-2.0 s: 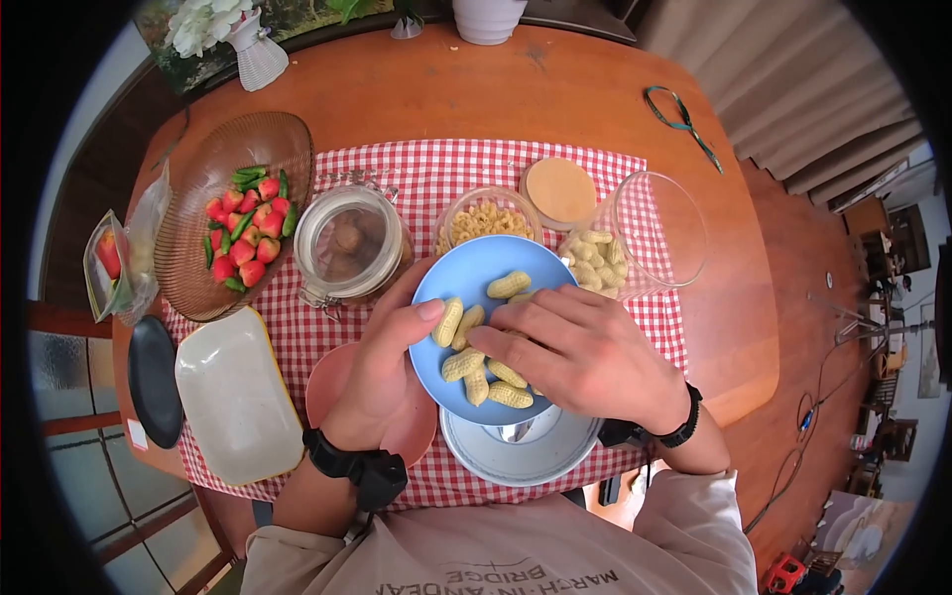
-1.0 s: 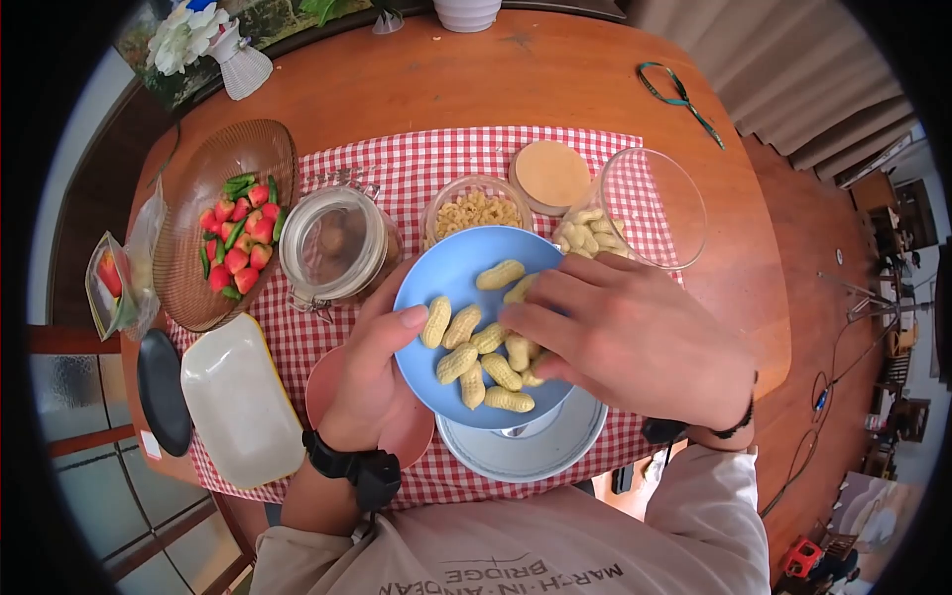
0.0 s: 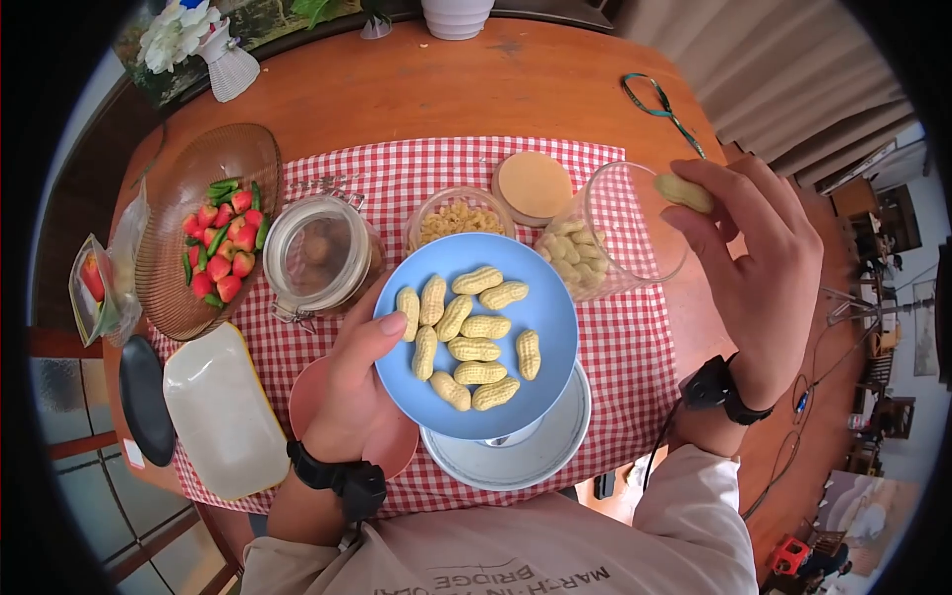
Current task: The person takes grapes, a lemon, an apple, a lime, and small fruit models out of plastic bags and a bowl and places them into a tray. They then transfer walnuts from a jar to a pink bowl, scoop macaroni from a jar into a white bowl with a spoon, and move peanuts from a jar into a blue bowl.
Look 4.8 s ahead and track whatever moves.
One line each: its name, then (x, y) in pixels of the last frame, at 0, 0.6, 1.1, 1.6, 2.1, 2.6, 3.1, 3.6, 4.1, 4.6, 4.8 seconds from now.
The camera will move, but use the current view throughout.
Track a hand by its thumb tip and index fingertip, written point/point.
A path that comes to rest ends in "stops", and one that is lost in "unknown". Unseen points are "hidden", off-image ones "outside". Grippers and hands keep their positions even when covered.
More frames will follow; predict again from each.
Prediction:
peanut in shell: (495, 393) (537, 341) (582, 280) hidden hidden hidden hidden hidden hidden hidden hidden
peanut in shell: (485, 327) (493, 319) (500, 312) (502, 312) (481, 327) hidden hidden hidden hidden hidden hidden
peanut in shell: (474, 350) (484, 345) (492, 340) (494, 340) (493, 332) (492, 323) (473, 329) (678, 206) hidden hidden hidden
peanut in shell: (479, 372) (455, 372) (487, 369) (487, 368) (484, 357) (487, 359) (473, 361) (466, 371) (465, 371) (457, 381) (517, 335)
peanut in shell: (528, 354) (531, 357) (533, 360) (534, 358) (509, 371) (518, 383) (515, 390) (524, 384) stops
peanut in shell: (454, 317) (459, 309) (466, 309) (468, 308) (461, 307) (467, 310) (456, 308) (472, 314) (473, 314) (463, 315) (472, 319)
peanut in shell: (408, 312) (415, 312) (422, 314) (423, 314) (419, 315) (424, 317) (416, 319) (426, 318) (428, 318) (420, 316) (432, 321)
peanut in shell: (433, 299) (438, 295) (443, 296) (444, 294) (441, 293) (446, 296) (438, 294) (450, 294) stops
peanut in shell: (424, 353) (428, 348) (439, 349) (441, 348) (447, 352) (450, 353) (444, 354) (435, 357) (437, 357) (429, 362) (443, 366)
right hand: (669, 219)/(686, 177) (509, 383)/(469, 353) (581, 306)/(584, 250) (569, 331)/(559, 282) (540, 335)/(510, 305) (674, 224)/(687, 190) (515, 352)/(495, 319) (692, 229)/(676, 188) (594, 327)/(573, 283) (499, 384)/(477, 357) (546, 347)/(535, 315)

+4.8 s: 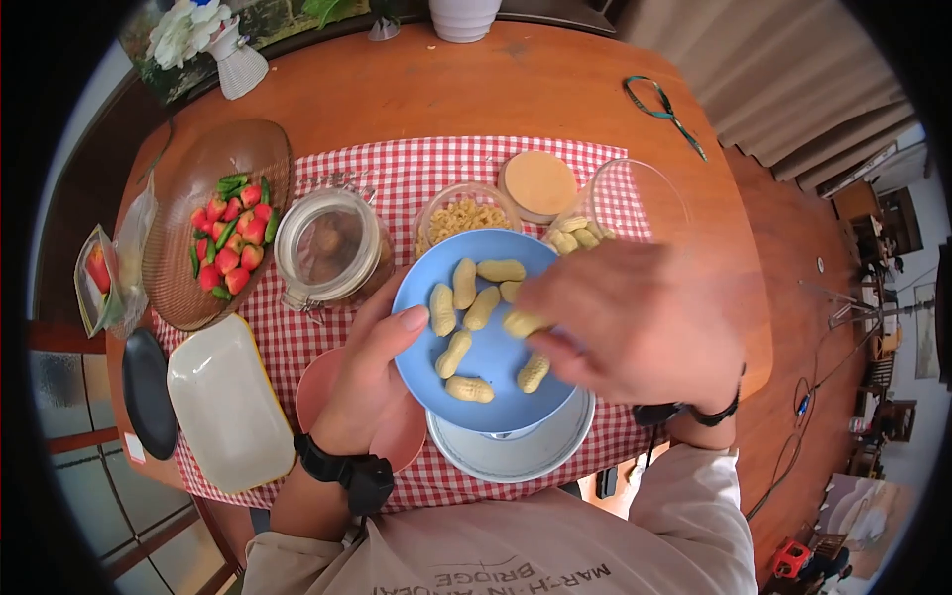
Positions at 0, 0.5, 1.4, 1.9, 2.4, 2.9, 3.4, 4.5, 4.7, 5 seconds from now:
peanut in shell: (442, 309) (441, 308) (442, 309) (437, 308) (437, 303) (434, 302) (435, 302) (654, 202) hidden hidden
peanut in shell: (464, 283) (465, 282) (467, 283) (465, 279) (467, 281) (467, 273) (468, 276) (500, 324) (508, 324) hidden
peanut in shell: (513, 290) (523, 292) (526, 294) (527, 292) (527, 290) (528, 289) (537, 296) (539, 309) stops
peanut in shell: (469, 388) (469, 387) (472, 386) (473, 385) (469, 388) (468, 389) (469, 391) (507, 382) (511, 384) (519, 385)
peanut in shell: (452, 354) (445, 348) (449, 349) (446, 362) (452, 364) (451, 364) (453, 365) (478, 380) (482, 380) (472, 384)
right hand: (553, 334)/(543, 302) (647, 273)/(660, 228) (683, 209)/(705, 168) (494, 364)/(468, 334) (499, 362)/(487, 337) (568, 318)/(557, 293) (538, 312)/(543, 251) (678, 207)/(676, 171) (558, 317)/(552, 268) (505, 353)/(483, 323)

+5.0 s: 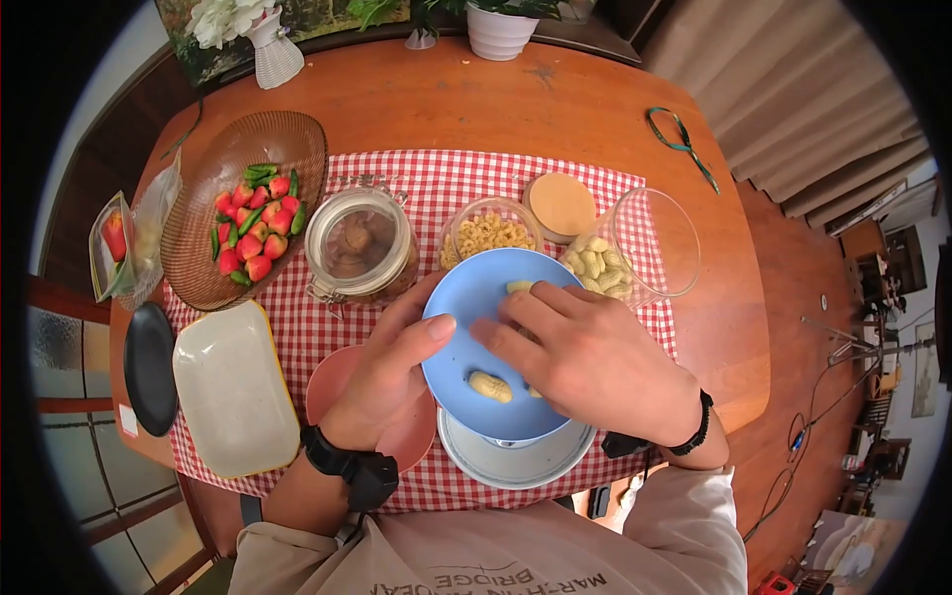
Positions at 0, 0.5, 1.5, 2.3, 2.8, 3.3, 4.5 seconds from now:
peanut in shell: (562, 317) (564, 316) hidden hidden (689, 238) hidden hidden
peanut in shell: (534, 391) (558, 378) (552, 391) (535, 386) (544, 387) hidden hidden
left hand: (447, 318)/(473, 279) (447, 319)/(481, 276) (449, 322)/(480, 276) (443, 322)/(475, 276) (439, 317)/(480, 274) (428, 309)/(474, 277) (441, 315)/(479, 286)
right hand: (522, 361)/(505, 330) (625, 323)/(603, 300) (561, 341)/(529, 310) (547, 357)/(533, 337) (700, 229)/(707, 200) (537, 394)/(507, 372) (543, 411)/(510, 393)

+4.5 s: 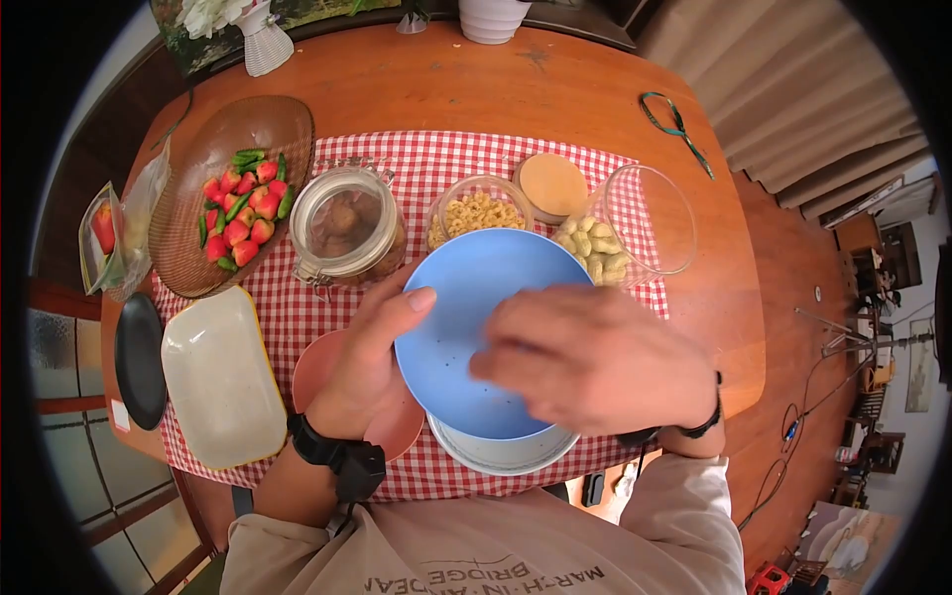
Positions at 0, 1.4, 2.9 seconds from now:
blue bowl: (497, 333) (635, 369) (635, 369)
round wooden lid: (550, 186) (553, 189) (663, 219)
left hand: (427, 293)/(468, 264) (574, 177)/(586, 142) (662, 277)/(678, 198)
right hand: (534, 394)/(500, 373) (696, 263)/(689, 250) (684, 221)/(624, 211)

